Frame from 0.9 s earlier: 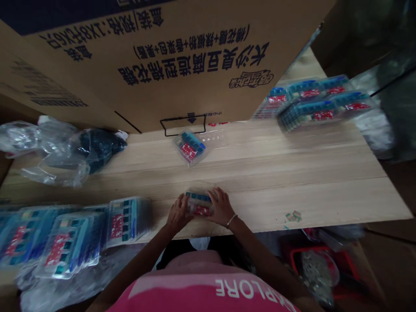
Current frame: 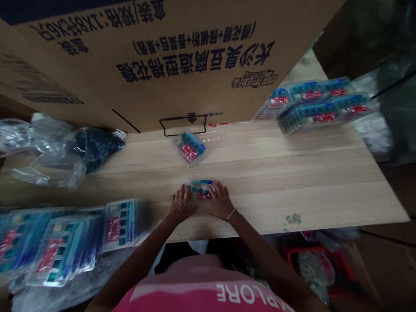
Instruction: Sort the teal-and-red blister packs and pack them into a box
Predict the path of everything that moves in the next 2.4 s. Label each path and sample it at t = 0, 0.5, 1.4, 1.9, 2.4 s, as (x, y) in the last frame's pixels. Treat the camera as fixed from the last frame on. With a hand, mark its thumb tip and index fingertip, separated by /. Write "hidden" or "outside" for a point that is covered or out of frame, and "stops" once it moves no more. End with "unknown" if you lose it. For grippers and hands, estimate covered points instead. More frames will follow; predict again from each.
teal-and-red blister pack: (202, 191) (202, 188) (193, 201) (184, 216) (106, 234)
left hand: (195, 207)/(189, 188) (192, 201)/(189, 186) (184, 210)/(182, 206) (181, 216)/(180, 214) (125, 247)/(123, 237)
right hand: (206, 211)/(207, 186) (209, 204)/(204, 179) (199, 200)/(199, 188) (193, 208)/(196, 204) (124, 229)/(130, 219)

